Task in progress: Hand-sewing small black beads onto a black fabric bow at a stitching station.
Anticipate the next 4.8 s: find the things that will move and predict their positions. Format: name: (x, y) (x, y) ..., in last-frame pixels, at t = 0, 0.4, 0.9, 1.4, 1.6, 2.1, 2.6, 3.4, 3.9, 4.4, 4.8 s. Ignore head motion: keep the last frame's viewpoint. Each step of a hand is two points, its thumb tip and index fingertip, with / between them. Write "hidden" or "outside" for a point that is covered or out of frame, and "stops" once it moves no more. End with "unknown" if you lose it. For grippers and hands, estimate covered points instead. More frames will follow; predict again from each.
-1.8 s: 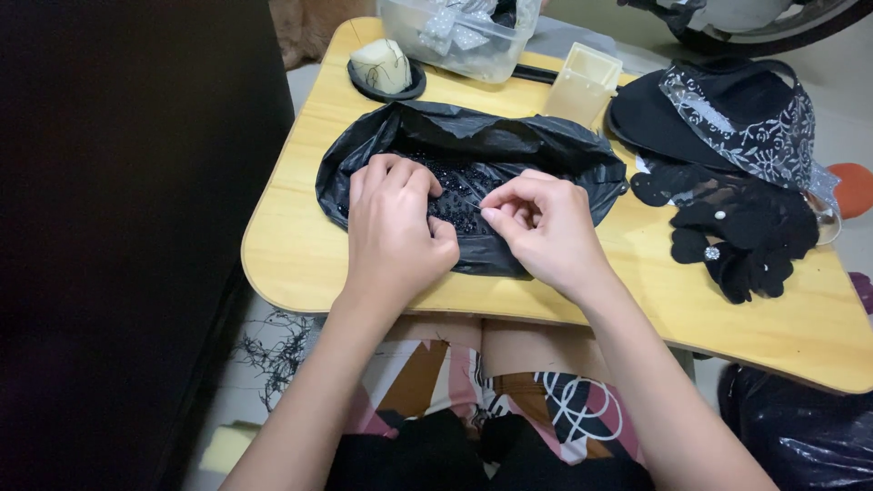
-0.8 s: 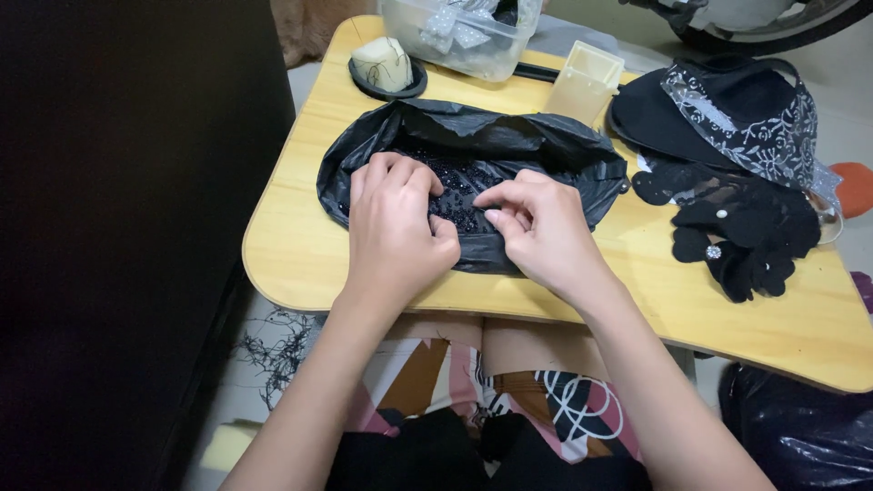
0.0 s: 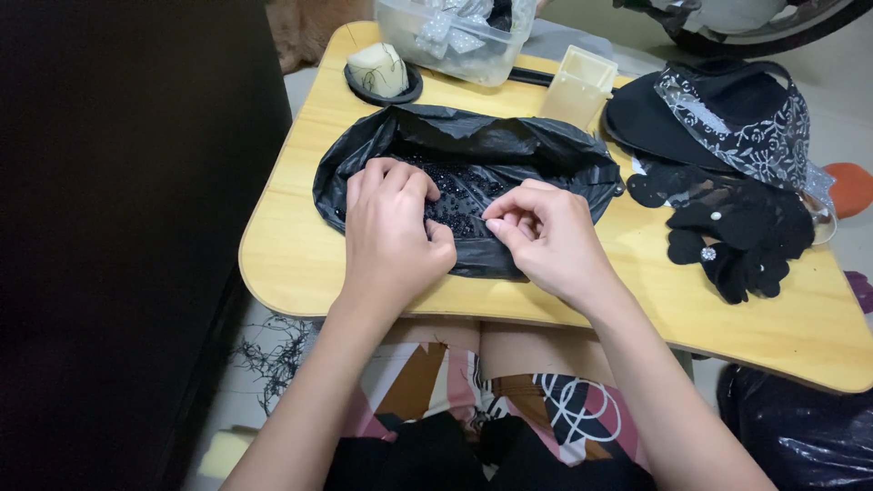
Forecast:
black fabric bow with rhinestone: hidden hidden hidden hidden (378, 187) (378, 187) hidden hidden hidden hidden (496, 124)
threaded sewing needle: (479, 218) (483, 219) (472, 220) (463, 164) hidden hidden hidden hidden hidden hidden hidden
left hand: (428, 227)/(434, 205) (428, 228)/(434, 204) (426, 230)/(433, 207) (457, 174)/(453, 167) (476, 157)/(487, 157) (491, 183)/(494, 198) (432, 168)/(418, 181) (469, 169)/(475, 194) (509, 188)/(501, 198) (514, 163)/(530, 156) (486, 151)/(503, 164)
right hand: (498, 226)/(487, 222) (501, 227)/(489, 220) (495, 228)/(471, 217) (475, 185)/(475, 167) (472, 176)/(473, 162) (494, 165)/(495, 161) (614, 127)/(603, 133) (497, 182)/(494, 195) (524, 167)/(488, 163) (511, 160)/(504, 205) (523, 169)/(502, 180)

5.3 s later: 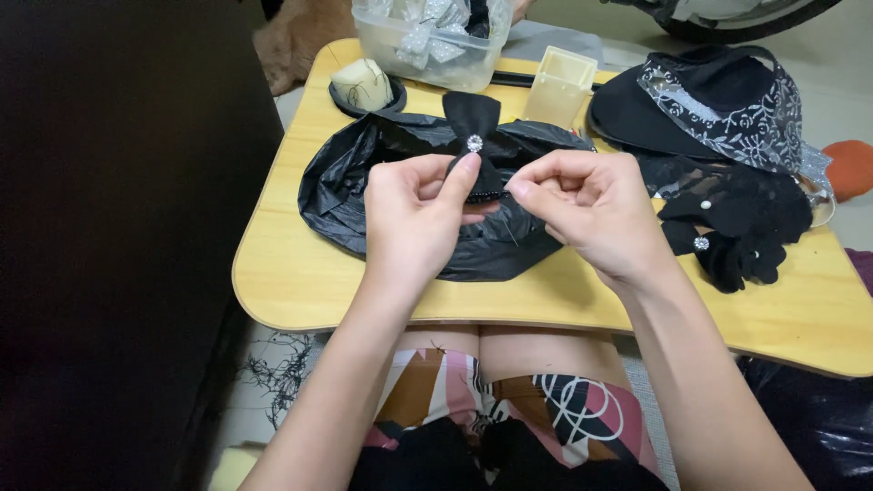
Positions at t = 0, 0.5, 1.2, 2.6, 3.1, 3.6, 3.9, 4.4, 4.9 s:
black fabric bow with rhinestone: (475, 143) (482, 145) (483, 143) (276, 124) (353, 133) (302, 130) (331, 132) (375, 149) (382, 156)
threaded sewing needle: (510, 229) (513, 232) (515, 234) hidden hidden hidden hidden (442, 158) (438, 167)
left hand: (470, 157)/(475, 163) (503, 200)/(487, 182) (503, 199)/(492, 181) (306, 174)/(299, 158) (378, 183)/(365, 168) (337, 174)/(320, 158) (374, 162)/(358, 151) (417, 156)/(400, 149) (427, 151)/(407, 152)
right hand: (518, 188)/(513, 183) (513, 195)/(515, 187) (517, 198)/(517, 187) (512, 194)/(504, 168) (413, 190)/(406, 201) (537, 131)/(533, 133) (566, 113)/(555, 135) (450, 164)/(441, 174) (451, 172)/(439, 182)

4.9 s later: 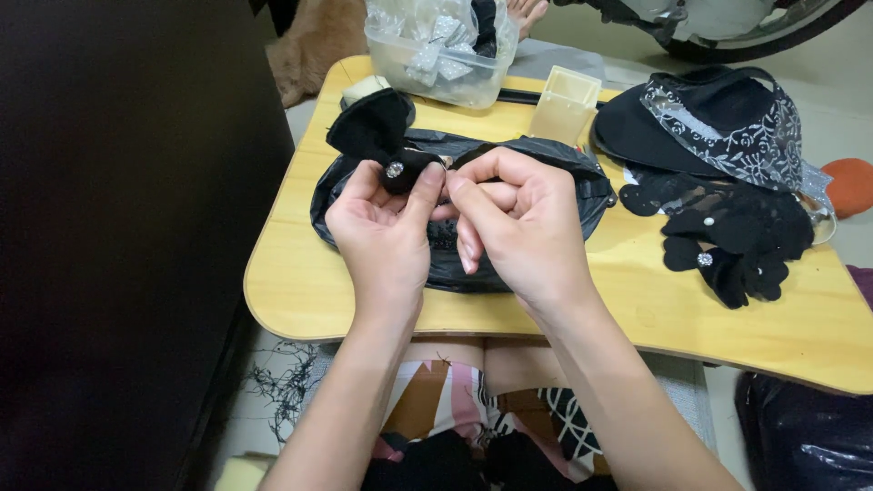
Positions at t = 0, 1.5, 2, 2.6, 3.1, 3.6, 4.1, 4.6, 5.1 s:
black fabric bow with rhinestone: (391, 164) (418, 173) (439, 179) (417, 164) (435, 168) (440, 164) (448, 168) (446, 190) (443, 220)
threaded sewing needle: (446, 175) (458, 152) (489, 189) hidden hidden hidden hidden hidden hidden
left hand: (435, 160)/(416, 160) (456, 185)/(445, 173) (490, 205)/(487, 190) (452, 195)/(452, 192) (448, 176)/(460, 192) (437, 196)/(411, 160) (459, 209)/(473, 163) (461, 187)/(459, 187) (461, 193)/(460, 204)
right hand: (459, 180)/(447, 190) (454, 169)/(465, 198) (514, 157)/(494, 174) (632, 120)/(597, 145) (532, 162)/(529, 170) (506, 205)/(511, 211) (510, 203)/(515, 212) (525, 197)/(528, 206) (591, 163)/(575, 173)

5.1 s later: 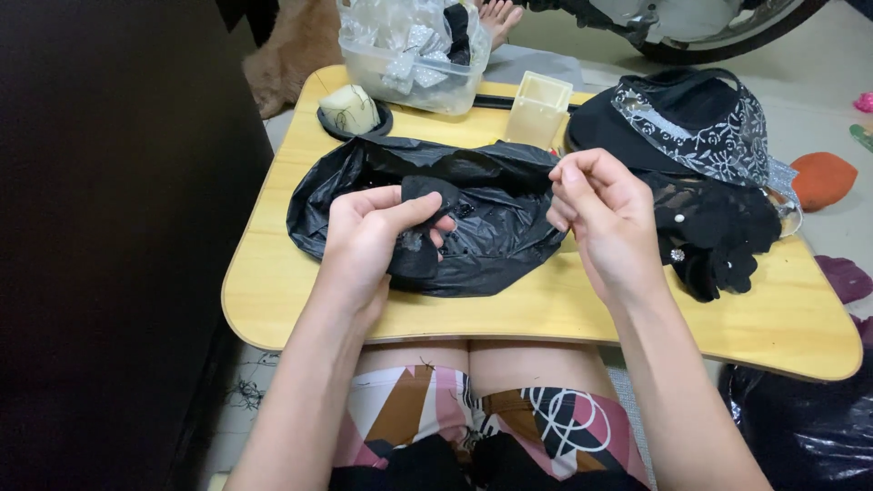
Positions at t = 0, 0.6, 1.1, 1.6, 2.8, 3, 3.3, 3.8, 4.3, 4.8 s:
black fabric bow with rhinestone: (421, 225) (431, 224) (435, 220) (434, 222) (438, 224) (443, 223) (449, 227) (444, 231) (411, 196) (420, 200)
threaded sewing needle: hidden hidden (486, 210) (483, 212) (475, 217) (475, 217) (459, 219) (457, 212) (455, 205) (453, 197)
left hand: (438, 198)/(438, 209) (454, 207)/(450, 221) (457, 211)/(452, 222) (454, 219)/(450, 226) (457, 223)/(457, 227) (463, 225)/(459, 225) (469, 230)/(466, 228) (463, 236)/(437, 252) (432, 200)/(435, 202) (440, 205)/(439, 201)
right hand: (564, 165)/(549, 175) (511, 194)/(503, 192) (504, 210)/(499, 210) (504, 207)/(497, 205) (488, 219)/(483, 215) (479, 222)/(483, 211) (479, 212)/(492, 194) (468, 212)/(466, 210) (488, 249)/(480, 249) (468, 212)/(468, 185)

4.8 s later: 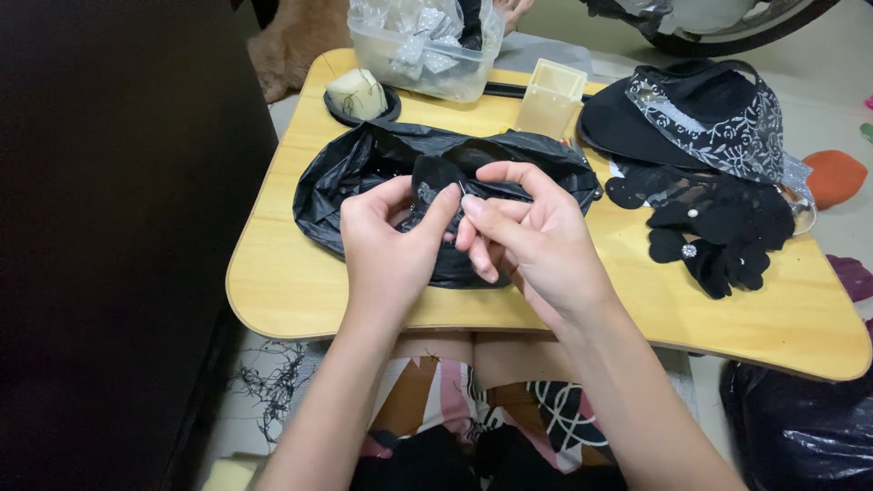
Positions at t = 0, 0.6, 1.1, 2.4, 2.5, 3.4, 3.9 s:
black fabric bow with rhinestone: (428, 191) (436, 201) (434, 236) (420, 225) (421, 224) (427, 226) (436, 228)
threaded sewing needle: (462, 190) (493, 180) hidden hidden (485, 213) (460, 228) hidden
left hand: (449, 197)/(447, 193) (451, 202)/(438, 199) (444, 249)/(444, 247) (440, 242)/(435, 252) (439, 240)/(433, 250) (446, 238)/(441, 247) (448, 252)/(449, 254)
right hand: (478, 205)/(478, 177) (506, 175)/(497, 169) (604, 122)/(597, 123) (519, 183)/(508, 185) (493, 215)/(488, 208) (471, 235)/(468, 232) (460, 221)/(460, 214)

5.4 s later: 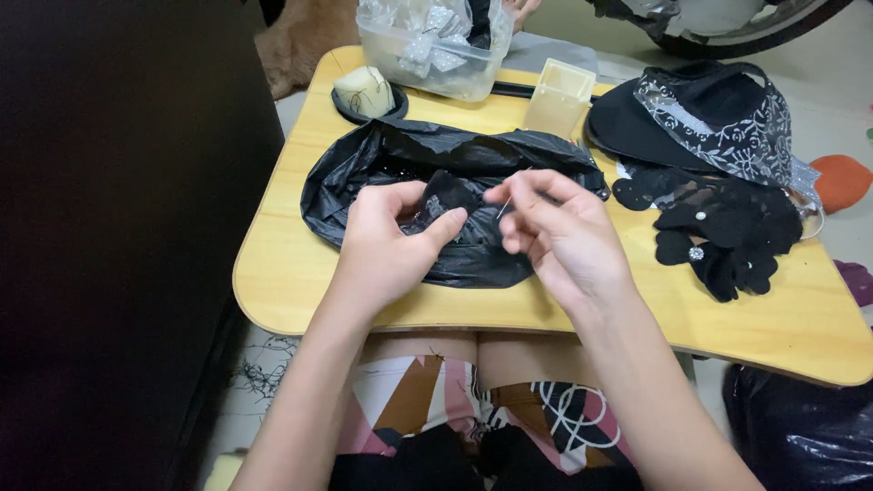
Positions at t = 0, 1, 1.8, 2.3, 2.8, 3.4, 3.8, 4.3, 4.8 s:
black fabric bow with rhinestone: (438, 205) (437, 220) (465, 238) (458, 235) (456, 236) (450, 232) (447, 230) stops
threaded sewing needle: (510, 199) hidden (569, 270) (569, 270) hidden hidden hidden hidden hidden
small metal thread snips: hidden hidden hidden hidden (486, 206) (477, 209) (478, 209) (593, 160) (612, 214)
left hand: (449, 218)/(453, 212) (446, 221)/(471, 211) (466, 213)/(463, 224) (453, 206)/(455, 215) (450, 202)/(452, 212) (447, 198)/(450, 209) (448, 197)/(452, 209) (433, 185)/(438, 194) (430, 172)/(435, 180)
right hand: (520, 178)/(510, 181) (641, 129)/(624, 140) (614, 187)/(607, 189) (556, 180)/(542, 205) (484, 204)/(516, 236) (471, 204)/(511, 237) (468, 204)/(509, 239) (589, 142)/(586, 170) (474, 229)/(468, 227)

